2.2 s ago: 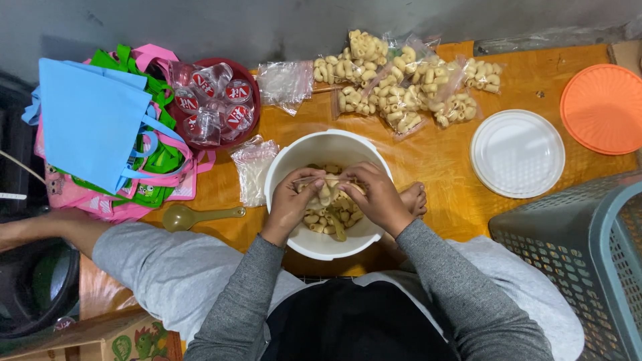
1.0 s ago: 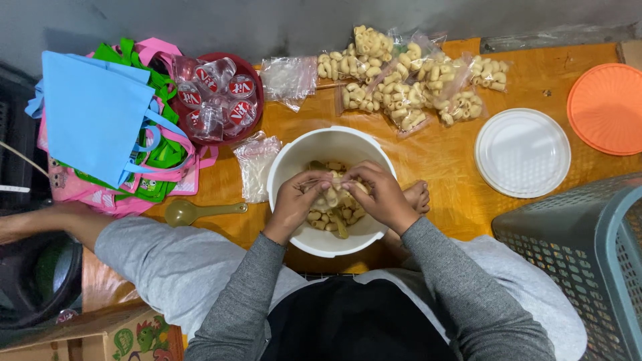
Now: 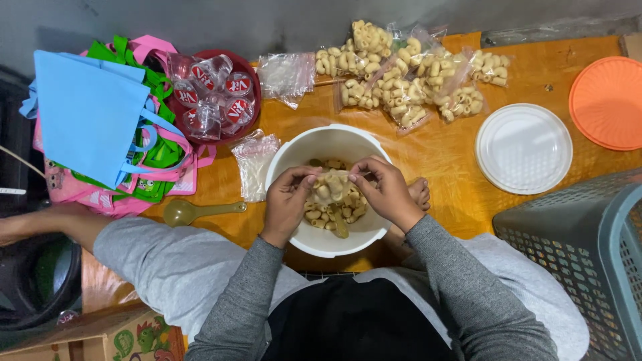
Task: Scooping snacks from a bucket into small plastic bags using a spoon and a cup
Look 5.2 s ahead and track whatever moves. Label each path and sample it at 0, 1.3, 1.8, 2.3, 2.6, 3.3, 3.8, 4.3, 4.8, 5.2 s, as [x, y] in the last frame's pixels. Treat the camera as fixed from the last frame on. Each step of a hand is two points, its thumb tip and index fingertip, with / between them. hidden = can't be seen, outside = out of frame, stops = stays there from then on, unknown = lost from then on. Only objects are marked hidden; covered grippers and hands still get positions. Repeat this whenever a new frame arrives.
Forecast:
olive plastic ladle spoon: [200, 211] [200, 211] [200, 211] [200, 211] [200, 211] [200, 211] [195, 214] [236, 178] stops
small zip bag filled with snacks: [330, 188] [327, 193] [336, 215] [383, 63] stops
small clear zip bag: hidden hidden hidden hidden hidden [240, 170] [232, 188] [265, 194] [214, 168] [274, 163]
left hand: [314, 176]/[317, 174] [305, 173]/[306, 172] [266, 176]/[265, 158] [254, 176]/[243, 167] [275, 192]/[266, 174] [231, 184]/[231, 182] [218, 204]/[218, 201] [251, 200]/[252, 197] [199, 176]/[200, 174] [247, 173]/[249, 168]
right hand: [352, 177]/[352, 174] [345, 184]/[349, 182] [351, 219]/[354, 228] [421, 140]/[426, 121] [372, 162]/[378, 144] [373, 161]/[377, 145] [374, 161]/[378, 146] [379, 161]/[379, 146] [379, 157]/[376, 145] [372, 161]/[373, 152]

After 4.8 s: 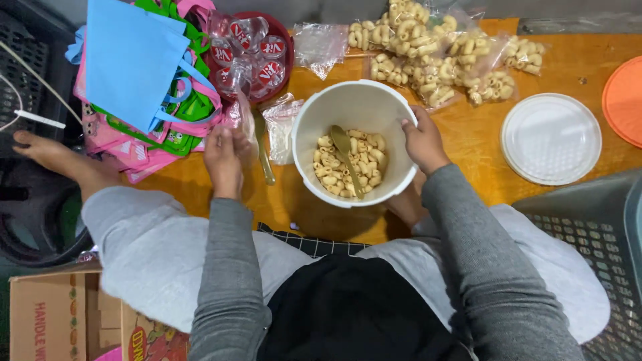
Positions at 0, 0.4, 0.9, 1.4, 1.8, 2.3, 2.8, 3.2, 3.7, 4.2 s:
long olive plastic spoon: [348, 160] [348, 160] [348, 160] [348, 160] [348, 160] [348, 160] [348, 130] [370, 122] [363, 156] [379, 143]
small clear zip bag: [241, 122] [303, 109] [339, 135] [341, 130] [358, 133] [313, 113] [324, 123] [323, 128] [336, 132] [329, 128]
left hand: [226, 128]/[228, 128] [276, 115]/[278, 112] [321, 131]/[325, 128] [308, 119]/[312, 117] [372, 159]/[355, 102] [327, 129]/[311, 92] [338, 140]/[318, 94] [338, 147]/[320, 103] [346, 150]/[338, 108] [340, 142]/[329, 101]
right hand: [404, 121]/[402, 109] [397, 120]/[399, 113] [347, 141]/[358, 84] [366, 121]/[378, 115] [365, 135]/[379, 128] [368, 136]/[359, 125] [354, 170]/[349, 168] [377, 131]/[373, 133] [370, 159]/[367, 161] [408, 102]/[401, 111]

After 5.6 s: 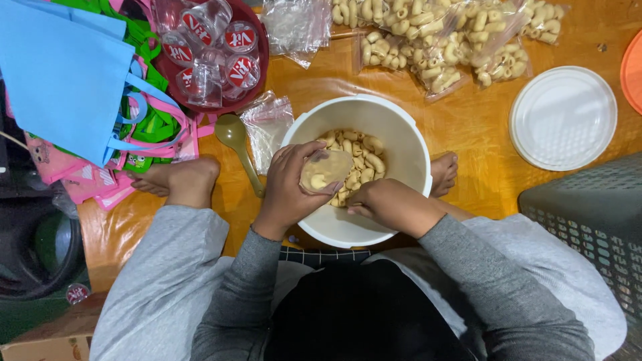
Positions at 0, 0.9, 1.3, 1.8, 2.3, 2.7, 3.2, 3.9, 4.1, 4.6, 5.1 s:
long olive plastic spoon: [351, 206] [427, 168] [431, 174] [342, 197] [355, 197] [383, 189] [446, 153] [364, 171] [346, 198] [372, 186] [418, 165]
left hand: [340, 184]/[325, 144] [339, 178]/[322, 143] [341, 185]/[323, 141] [337, 183]/[324, 143] [339, 181]/[324, 143] [332, 172]/[321, 143] [342, 180]/[326, 142] stops
right hand: [349, 212]/[350, 210] [510, 103]/[484, 127] [531, 250]/[492, 213] [342, 204]/[341, 198] [356, 197]/[350, 197] [394, 155]/[384, 165] [603, 140]/[538, 155] [375, 188]/[372, 186] [350, 207]/[348, 206] [388, 174]/[383, 177] [504, 103]/[470, 137]

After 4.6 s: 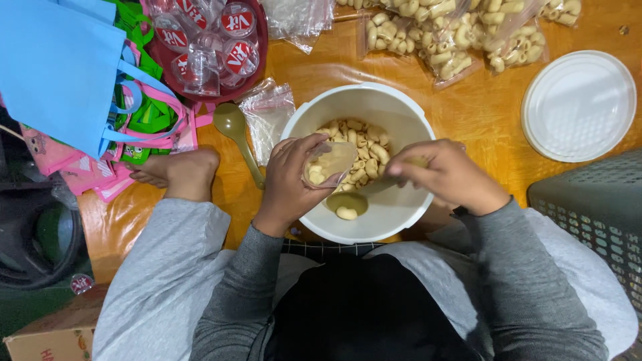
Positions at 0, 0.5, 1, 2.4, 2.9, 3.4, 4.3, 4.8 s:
long olive plastic spoon: [375, 188] [427, 163] [433, 171] [385, 186] [450, 167] [442, 161] [367, 185] [368, 181]
right hand: [392, 168]/[387, 171] [520, 93]/[481, 130] [567, 212]/[498, 190] [412, 150]/[404, 161] [550, 129]/[527, 147] [473, 209]/[479, 179] [377, 201]/[380, 203] [388, 192]/[382, 195]

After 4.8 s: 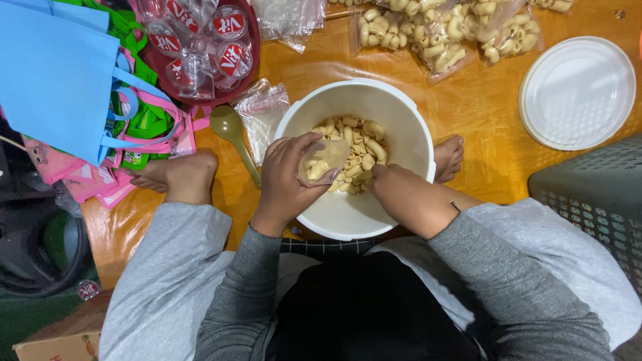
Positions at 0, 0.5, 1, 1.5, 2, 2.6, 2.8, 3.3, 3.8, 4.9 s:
long olive plastic spoon: [365, 178] [358, 162] [370, 185] [445, 137] [448, 148] [384, 166] [342, 187] [357, 190] [435, 156] [345, 200]
left hand: [336, 171]/[319, 135] [336, 170]/[318, 135] [336, 171]/[320, 135] [336, 169]/[319, 134] [339, 175]/[321, 132] [315, 159]/[321, 138] [331, 167]/[316, 132] [340, 187]/[315, 135] [339, 181]/[306, 138] [334, 179]/[313, 138]
right hand: [386, 187]/[380, 191] [362, 181]/[363, 180] [389, 174]/[386, 168] [504, 96]/[493, 107] [529, 125]/[501, 141] [388, 164]/[386, 163] [347, 195]/[345, 191] [362, 185]/[359, 188] [515, 108]/[492, 131] [349, 201]/[350, 201]

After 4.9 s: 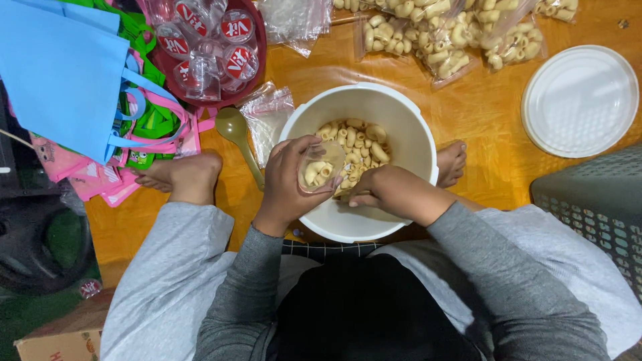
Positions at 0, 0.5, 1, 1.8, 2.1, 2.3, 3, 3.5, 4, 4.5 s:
long olive plastic spoon: [347, 202] [397, 176] [421, 184] [359, 176] [360, 177] [359, 178] [360, 194] [450, 142] [437, 160] [429, 150]
small clear zip bag: [321, 167] [320, 165] [326, 165] [324, 165] [325, 166] [325, 165] [304, 183] [334, 162] [333, 156] [330, 153]
left hand: [337, 180]/[316, 139] [334, 174]/[315, 137] [343, 179]/[321, 137] [339, 177]/[321, 137] [339, 177]/[322, 138] [339, 176]/[324, 138] [309, 208]/[307, 156] [339, 184]/[331, 138] [342, 188]/[328, 131] [331, 170]/[328, 135]
right hand: [351, 202]/[352, 203] [444, 111]/[425, 143] [493, 248]/[462, 207] [369, 194]/[370, 195] [367, 194]/[367, 194] [368, 194]/[366, 195] [368, 190]/[363, 188] [528, 93]/[498, 117] [527, 165]/[488, 170] [475, 190]/[472, 170]

